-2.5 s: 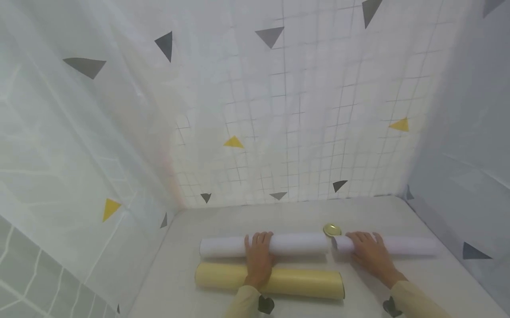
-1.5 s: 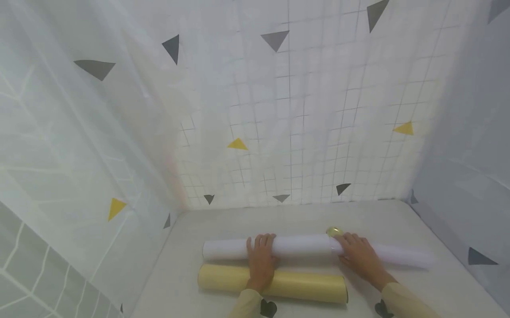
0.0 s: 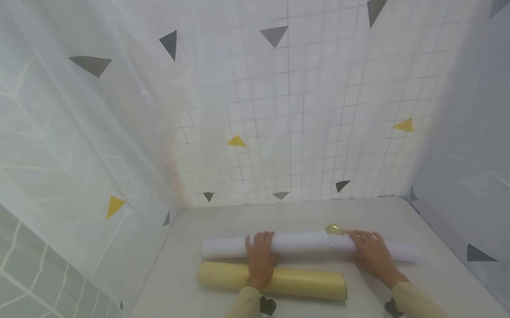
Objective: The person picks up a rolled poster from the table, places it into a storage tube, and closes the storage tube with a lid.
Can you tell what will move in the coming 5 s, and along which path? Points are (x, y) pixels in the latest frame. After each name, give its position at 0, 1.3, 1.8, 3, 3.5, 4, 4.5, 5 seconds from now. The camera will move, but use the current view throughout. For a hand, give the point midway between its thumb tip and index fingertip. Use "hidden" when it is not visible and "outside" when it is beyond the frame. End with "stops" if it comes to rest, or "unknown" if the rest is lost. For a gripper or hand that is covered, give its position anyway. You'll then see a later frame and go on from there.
rolled white poster: (367, 248) (364, 245) (362, 244) (351, 244) (350, 244) (350, 245) (347, 243) (341, 244)
right hand: (356, 244) (355, 242) (346, 240) (358, 232) (380, 229) (377, 236) (369, 234) (358, 233)

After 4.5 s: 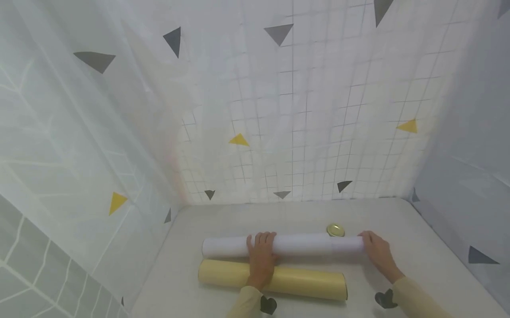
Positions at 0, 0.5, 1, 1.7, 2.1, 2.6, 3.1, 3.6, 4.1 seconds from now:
right hand: (371, 235) (359, 234) (352, 234) (340, 234) (339, 234) (341, 236) (336, 236) stops

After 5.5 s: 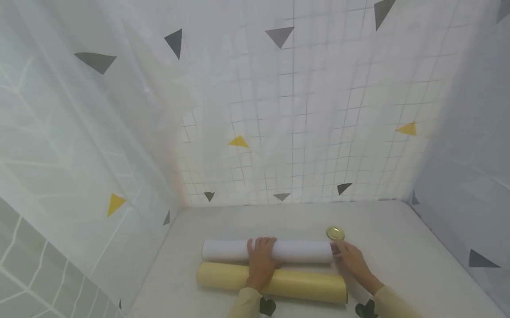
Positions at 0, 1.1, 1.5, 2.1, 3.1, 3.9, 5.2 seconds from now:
left hand: (284, 251) (280, 245) (278, 239) (274, 230) (268, 228) (269, 228) (273, 236)
right hand: (341, 244) (347, 237) (339, 234) (331, 223) (342, 222) (343, 224) (347, 232)

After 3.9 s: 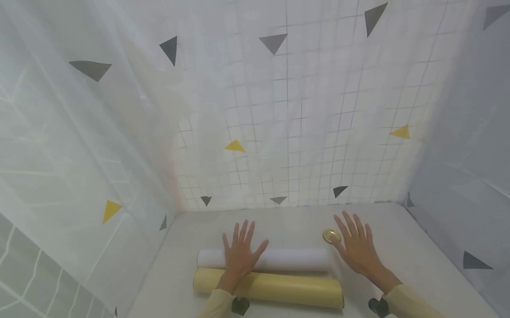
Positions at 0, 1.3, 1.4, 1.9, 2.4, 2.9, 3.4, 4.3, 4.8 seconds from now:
round gold lid: (331, 236) (331, 236) (331, 236) (331, 236) (331, 236) (332, 238) (332, 248) (333, 254) (334, 252)
left hand: (265, 232) (269, 239) (270, 240) (271, 247) (272, 250) (272, 250) (271, 251) (274, 254) (273, 257)
right hand: (338, 227) (343, 235) (342, 237) (339, 245) (340, 248) stops

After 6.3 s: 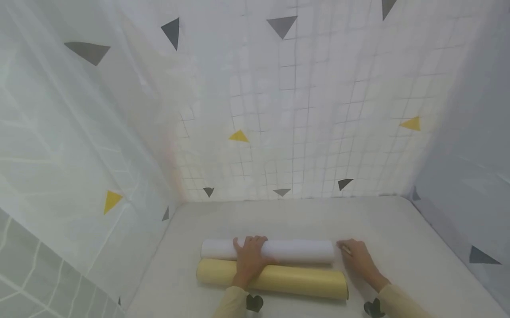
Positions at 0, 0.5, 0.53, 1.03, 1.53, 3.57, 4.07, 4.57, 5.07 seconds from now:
right hand: (346, 247) (344, 240) (343, 239) (339, 237) (336, 236) (327, 238) stops

